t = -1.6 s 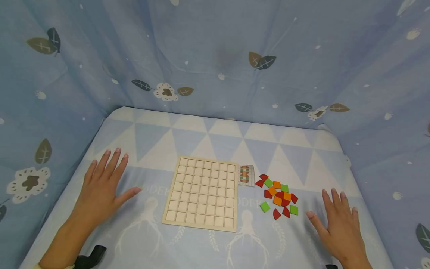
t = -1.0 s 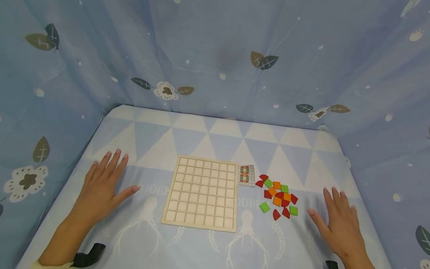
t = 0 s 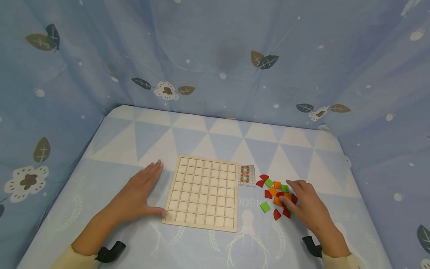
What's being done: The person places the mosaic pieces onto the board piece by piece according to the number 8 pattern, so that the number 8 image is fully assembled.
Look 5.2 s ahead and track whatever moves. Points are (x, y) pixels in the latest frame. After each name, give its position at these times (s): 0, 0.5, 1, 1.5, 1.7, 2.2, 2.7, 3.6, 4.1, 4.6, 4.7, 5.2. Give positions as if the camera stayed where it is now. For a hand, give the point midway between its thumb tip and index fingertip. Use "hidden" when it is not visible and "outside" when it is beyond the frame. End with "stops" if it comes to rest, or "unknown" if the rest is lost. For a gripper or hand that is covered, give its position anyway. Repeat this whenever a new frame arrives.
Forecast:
orange square tile: (273, 191) (273, 191) (273, 190) (273, 191) (274, 193) (272, 196) (273, 196) (217, 163) (208, 163) stops
left hand: (162, 189) (172, 199) stops
right hand: (283, 192) (272, 193) (272, 193) (272, 194) (272, 196) (272, 200) (272, 200) (218, 163) (207, 162) (208, 163) (211, 163) (251, 163)

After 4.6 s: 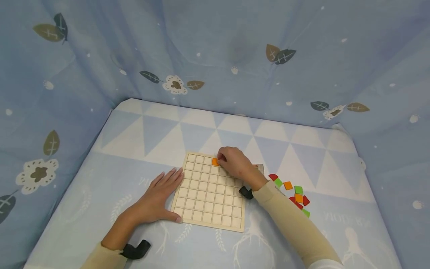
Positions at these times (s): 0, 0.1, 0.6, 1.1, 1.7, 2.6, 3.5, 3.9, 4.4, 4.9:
red quarter-circle tile: (273, 177) (273, 177) (273, 177) (273, 177) (272, 176) (241, 162) (223, 163) stops
right hand: (216, 161) (219, 161) (260, 163) (272, 178) (272, 180) (242, 162) (223, 162) (230, 163) (268, 168) (277, 185)

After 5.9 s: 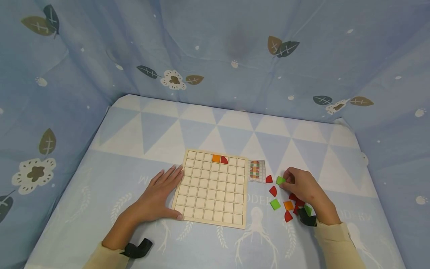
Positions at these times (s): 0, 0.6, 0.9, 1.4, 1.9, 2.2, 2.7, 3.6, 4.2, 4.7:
green square tile: (280, 181) (279, 181) (270, 174) (230, 169) (223, 168) stops
red quarter-circle tile: (269, 179) (269, 179) (269, 179) (269, 179) (269, 179) (269, 179) (269, 179) (269, 179) (271, 181) (256, 181)
right hand: (281, 185) (281, 181) (272, 174) (233, 167) (224, 166) (224, 167) (236, 169) (267, 180) (270, 184) (269, 180)

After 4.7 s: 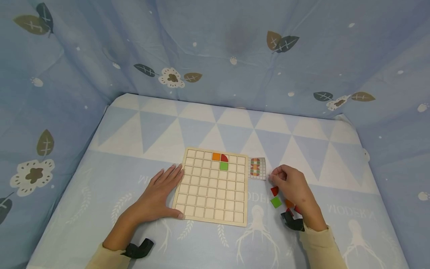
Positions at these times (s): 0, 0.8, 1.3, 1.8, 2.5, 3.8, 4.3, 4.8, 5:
red quarter-circle tile: (257, 179) (233, 179) (224, 174) stops
right hand: (270, 178) (235, 177) (227, 175) (226, 179) (223, 180) (276, 202) (287, 205) (286, 202) (287, 201)

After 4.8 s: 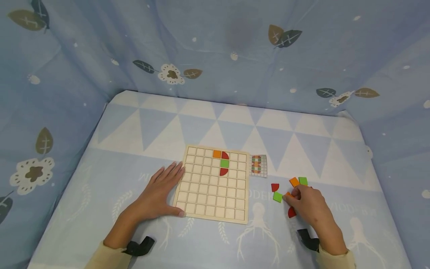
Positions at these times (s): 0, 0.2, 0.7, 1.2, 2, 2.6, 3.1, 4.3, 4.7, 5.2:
orange square tile: (288, 196) (287, 195) (287, 195) (285, 194) (256, 175) (228, 167) (215, 171) stops
right hand: (287, 200) (287, 199) (287, 199) (289, 195) (259, 177) (230, 167) (215, 169) (226, 177) (254, 179) (272, 189)

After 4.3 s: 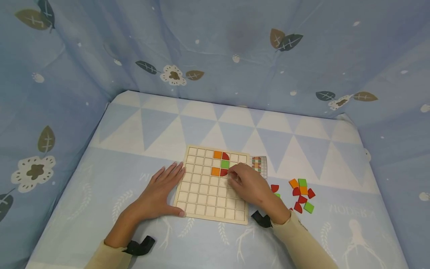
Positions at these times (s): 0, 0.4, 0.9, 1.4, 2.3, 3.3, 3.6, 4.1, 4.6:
red quarter-circle tile: (275, 188) (275, 188) (275, 188) (273, 189) (267, 187) (213, 170) (208, 169) stops
right hand: (227, 177) (254, 180) (272, 190) (274, 190) (266, 188) (214, 168) (209, 167) (207, 169) (207, 170)

